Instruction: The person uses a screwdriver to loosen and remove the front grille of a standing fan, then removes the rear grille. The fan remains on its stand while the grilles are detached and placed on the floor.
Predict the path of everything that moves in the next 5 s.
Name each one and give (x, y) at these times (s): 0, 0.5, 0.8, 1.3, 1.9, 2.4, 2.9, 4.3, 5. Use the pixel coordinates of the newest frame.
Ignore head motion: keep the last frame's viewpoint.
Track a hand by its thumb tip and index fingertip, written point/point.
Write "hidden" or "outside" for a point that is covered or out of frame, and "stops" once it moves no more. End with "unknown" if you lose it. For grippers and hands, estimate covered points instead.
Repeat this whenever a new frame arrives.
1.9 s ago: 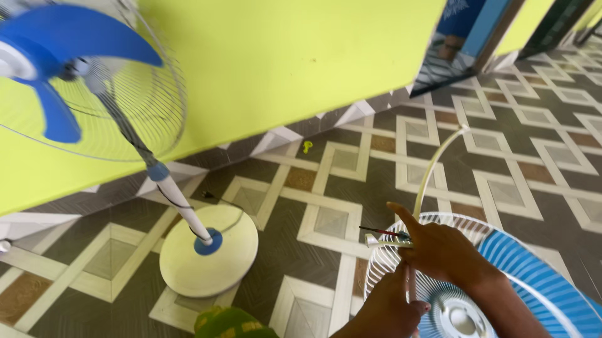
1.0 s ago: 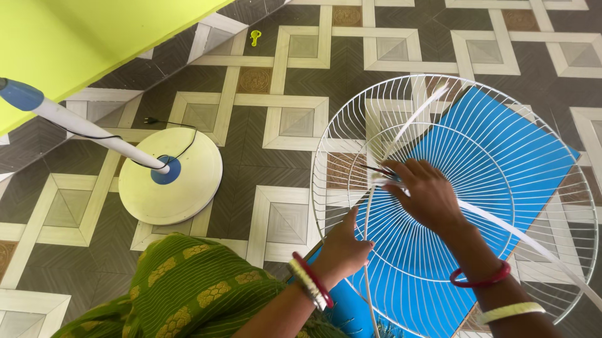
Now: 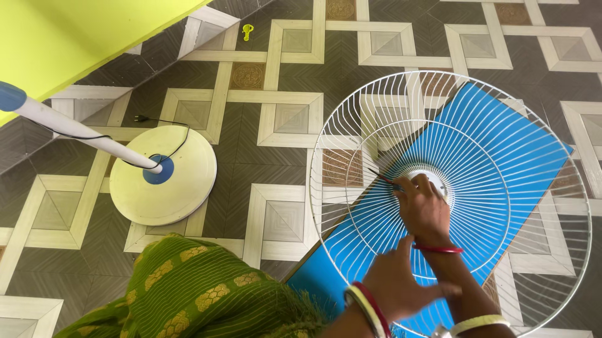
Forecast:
white flexible plastic grille rim band: (406, 276) (419, 305) (428, 323) (430, 244) (394, 191) (405, 154) (441, 25) (265, 158) (174, 18)
screwdriver with red shaft and dark handle: (390, 182) (396, 178) (396, 179) (448, 162) (488, 235) (467, 159) (589, 92) outside (431, 158)
left hand: (452, 287)/(407, 239) (433, 332)/(420, 309) (450, 318)/(434, 308) (392, 149)/(395, 149) (260, 98)/(264, 105) (359, 153)/(369, 108) (227, 8)/(251, 33) (436, 154)/(432, 132) (390, 143)/(395, 136)
right hand: (394, 191)/(397, 182) (399, 187)/(402, 178) (399, 188)/(401, 178) (446, 172)/(442, 163) (478, 251)/(482, 245) (455, 178)/(457, 168) (581, 115)/(560, 119) (261, 17)/(274, 11) (436, 181)/(429, 162)

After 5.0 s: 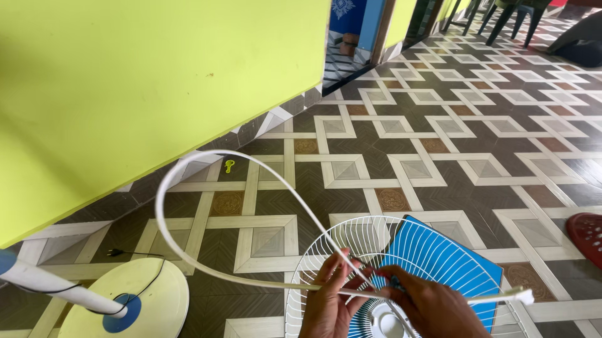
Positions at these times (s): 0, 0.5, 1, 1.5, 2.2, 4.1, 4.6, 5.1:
white flexible plastic grille rim band: (171, 175) (208, 159) (237, 188) (265, 201) (250, 228) (270, 201) (289, 214) (299, 217)
screwdriver with red shaft and dark handle: (378, 273) (399, 265) (401, 263) (386, 255) (416, 267) hidden (389, 228) (426, 234)
left hand: (343, 263)/(347, 255) (313, 258)/(316, 247) (276, 297)/(269, 290) (285, 318)/(270, 307) (302, 332)/(268, 299) (312, 337)/(298, 306) outside/(281, 324) outside/(266, 314)
right hand: (385, 294)/(378, 276) (393, 285)/(388, 240) (394, 272)/(388, 229) (405, 271)/(386, 252) (419, 278)/(419, 264) (431, 119)/(450, 117) (385, 232)/(389, 222) (428, 240)/(429, 224)

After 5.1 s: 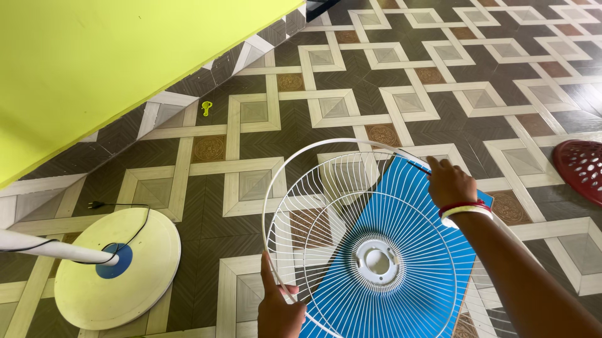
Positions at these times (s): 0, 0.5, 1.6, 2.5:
white flexible plastic grille rim band: (292, 158) (303, 163) (282, 136) (297, 123)
screwdriver with red shaft and dark handle: (425, 170) (434, 177) (409, 189) (463, 212)
left hand: (299, 306)/(262, 253) (295, 303)/(267, 272) (289, 282)/(259, 246) (287, 270)/(259, 239)
right hand: (427, 175)/(429, 159) (436, 183)/(439, 177) (405, 193)/(412, 187) (453, 221)/(466, 212)

